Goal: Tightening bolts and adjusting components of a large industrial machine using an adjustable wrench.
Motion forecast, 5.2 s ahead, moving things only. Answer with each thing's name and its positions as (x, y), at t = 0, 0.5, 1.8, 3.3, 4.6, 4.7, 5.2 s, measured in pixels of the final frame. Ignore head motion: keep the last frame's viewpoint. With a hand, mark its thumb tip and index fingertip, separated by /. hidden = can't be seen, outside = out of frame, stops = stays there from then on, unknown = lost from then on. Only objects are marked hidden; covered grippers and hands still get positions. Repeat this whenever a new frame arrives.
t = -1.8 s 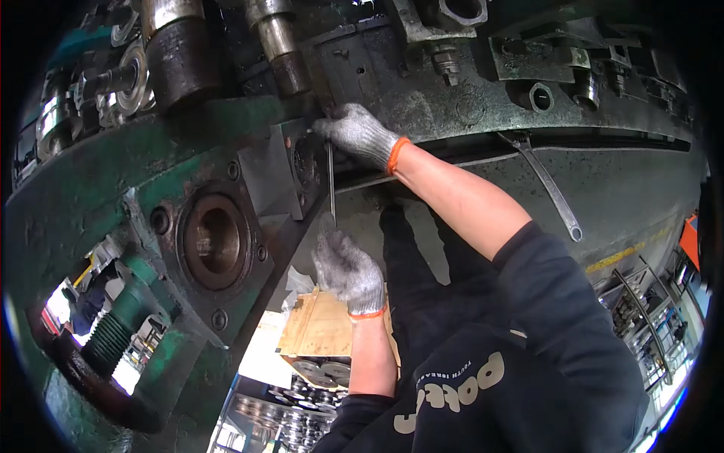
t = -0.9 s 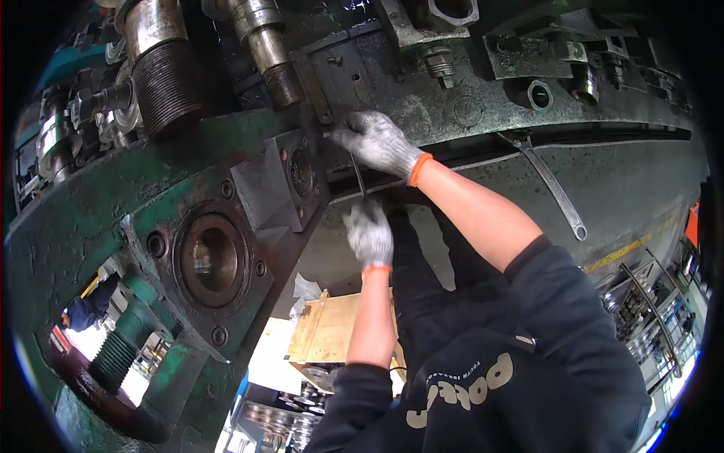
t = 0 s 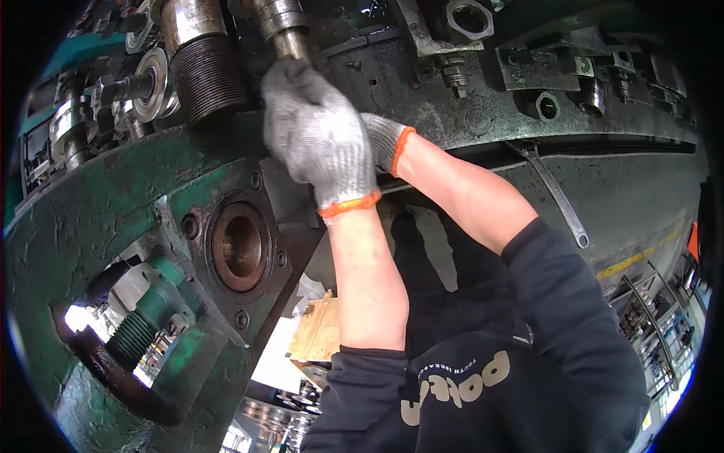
long L-shaped steel hex key: (346, 169) (339, 160) (335, 141) (332, 146) (357, 189) (361, 183) (367, 172)
left hand: (300, 66)/(292, 67) (318, 193)/(318, 173) (373, 196)/(367, 198) (292, 125)/(290, 112) (375, 224)/(360, 231) (382, 212)/(363, 217) (374, 186)/(367, 183)
right hand: (322, 136)/(328, 140) (335, 137)/(337, 144) (340, 146)/(347, 138) (328, 144)/(328, 154) (337, 146)/(349, 140) (337, 149)/(349, 142) (345, 138)/(357, 137)

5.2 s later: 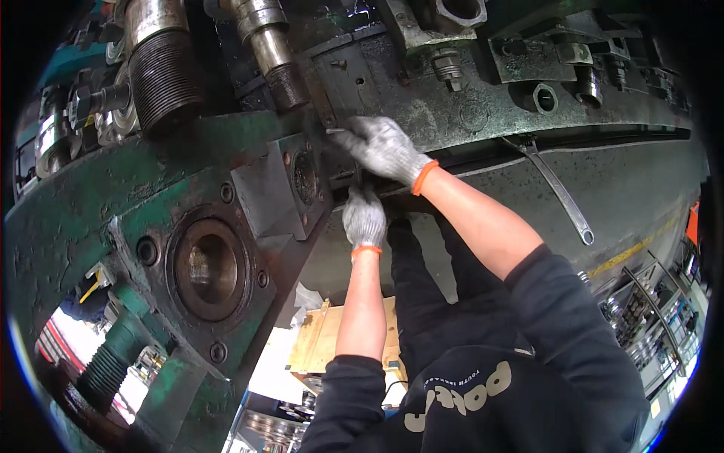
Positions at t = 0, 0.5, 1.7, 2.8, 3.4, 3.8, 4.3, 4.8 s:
long L-shaped steel hex key: (359, 176) (341, 181) (323, 145) (321, 171) (351, 194) (325, 145) (356, 240) (345, 239)
left hand: (367, 190)/(360, 188) (351, 227)/(334, 213) (369, 203)/(362, 210) (287, 191)/(278, 182) (364, 242)/(356, 240) (374, 197)/(367, 204) (364, 293)/(351, 281) (345, 293)/(333, 279)
right hand: (334, 139)/(347, 139) (328, 140)/(330, 156) (327, 150)/(336, 143) (322, 138)/(323, 148) (331, 148)/(343, 149) (329, 145)/(336, 138) (342, 194)/(350, 212) (335, 188)/(336, 202)

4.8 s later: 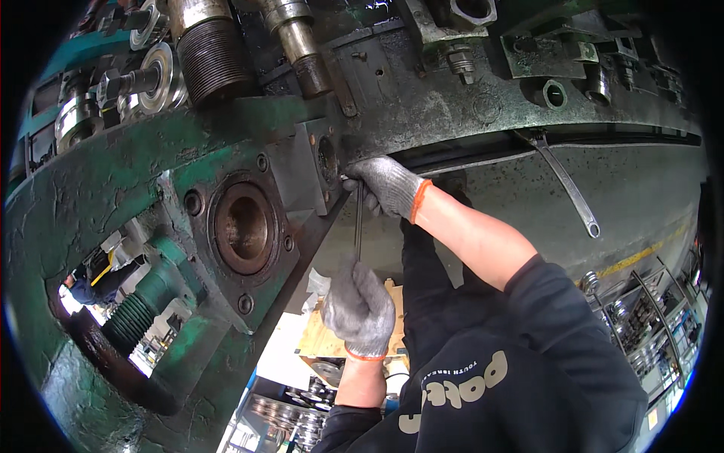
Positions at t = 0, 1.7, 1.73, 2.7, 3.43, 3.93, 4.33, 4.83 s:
long L-shaped steel hex key: (359, 221) (374, 212) (373, 211) (344, 182) (364, 220) (355, 223) (370, 215) (380, 204)
left hand: (358, 271)/(347, 257) (382, 252)/(371, 242) (380, 255)/(367, 244) (377, 217)/(371, 220) (372, 265)/(366, 259) (348, 251)/(349, 244) (381, 222)/(376, 221) (389, 228)/(385, 223)
right hand: (350, 173)/(351, 186) (369, 175)/(371, 184) (365, 175)/(367, 186) (348, 183)/(355, 179) (350, 175)/(359, 188) (348, 177)/(351, 192) (348, 183)/(359, 183) (367, 173)/(371, 173)

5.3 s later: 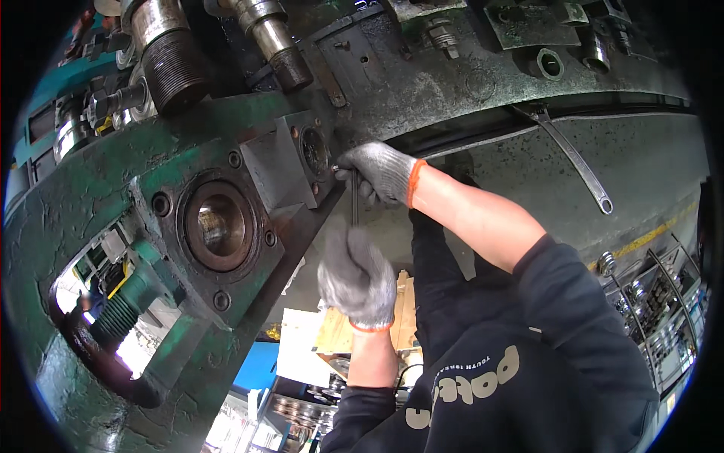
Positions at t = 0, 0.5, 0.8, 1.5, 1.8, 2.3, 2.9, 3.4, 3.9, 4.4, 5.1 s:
long L-shaped steel hex key: (354, 200) (373, 207) (364, 214) (341, 173) (383, 193) (352, 203) (337, 176) (373, 198) (359, 195) (351, 222) (348, 169)
left hand: (348, 239)/(334, 223) (371, 239)/(370, 232) (389, 222)/(396, 211) (372, 173)/(380, 157) (381, 227)/(385, 217) (344, 249)/(339, 235) (370, 187)/(375, 174) (363, 235)/(369, 224) (358, 227)/(342, 207) (339, 275)/(338, 258) (362, 184)/(375, 180)
right hand: (340, 163)/(342, 178) (348, 162)/(356, 169) (339, 177)/(353, 174) (346, 171)/(356, 166) (362, 160)/(371, 171) (343, 164)/(342, 178) (342, 178)/(350, 176) (361, 160)/(369, 169) (341, 162)/(345, 174) (340, 170)/(348, 188) (351, 171)/(355, 170)

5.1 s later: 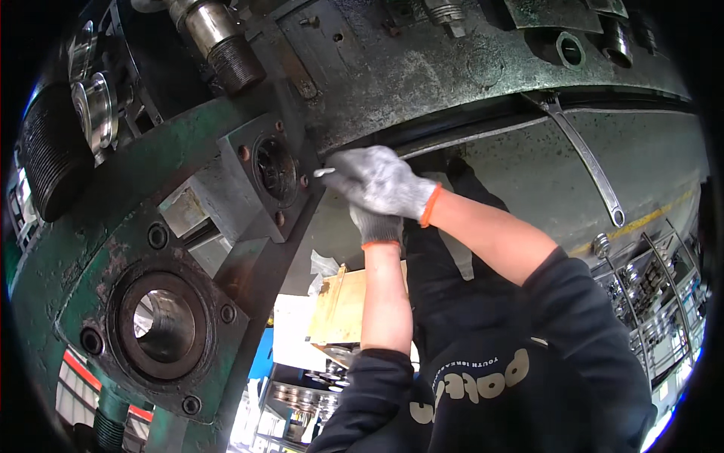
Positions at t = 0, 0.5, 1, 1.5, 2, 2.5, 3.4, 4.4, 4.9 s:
long L-shaped steel hex key: (326, 172) (338, 236) (328, 232) (349, 219) (366, 209) (339, 211) (348, 230) (381, 182) (371, 167)
left hand: (344, 185)/(358, 180) (342, 306)/(342, 288) (324, 293)/(328, 274) (342, 208)/(351, 199) (355, 210)/(367, 198) (340, 269)/(340, 251) (336, 287)/(355, 276) (362, 173)/(370, 157) (339, 162)/(346, 144)
right hand: (329, 179)/(334, 176) (316, 175)/(320, 198) (314, 184)/(322, 206) (319, 186)/(328, 178) (334, 186)/(339, 174) (317, 171)/(318, 192) (320, 180)/(333, 179) (440, 129)/(452, 159) (415, 115)/(431, 141)

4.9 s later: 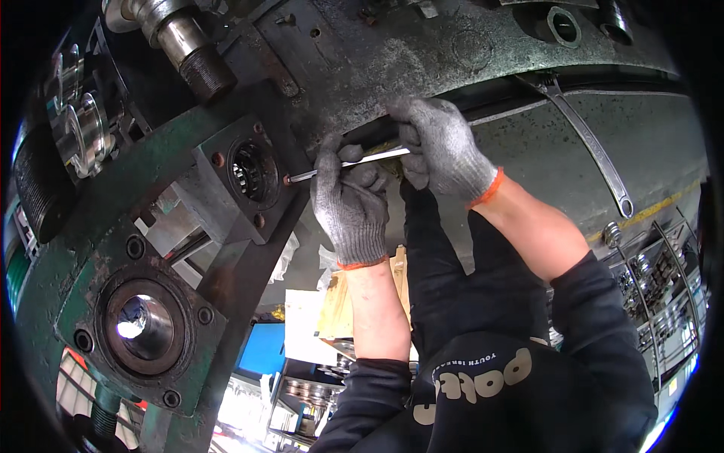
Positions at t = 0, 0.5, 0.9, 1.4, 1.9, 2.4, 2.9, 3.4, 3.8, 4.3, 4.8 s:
long L-shaped steel hex key: (356, 162) (368, 150) (359, 152) (366, 158) (389, 139) (368, 204) (319, 106) (275, 103) (291, 169) (342, 176) (321, 171)
left hand: (325, 158)/(331, 139) (314, 150)/(327, 133) (317, 147)/(335, 133) (307, 153)/(323, 136) (360, 128)/(379, 112) (381, 190)/(372, 179) (322, 255)/(309, 244) (306, 254)/(304, 241) (230, 319)/(211, 325) (233, 318)/(220, 315) (220, 320)/(212, 306)
right hand: (398, 104)/(416, 131) (418, 92)/(415, 114) (418, 89)/(420, 103) (391, 143)/(412, 149) (466, 103)/(449, 89) (412, 198)/(398, 172) (320, 153)/(315, 153) (311, 158)/(310, 153) (218, 101)/(234, 94) (361, 212)/(364, 211) (331, 179)/(333, 165)

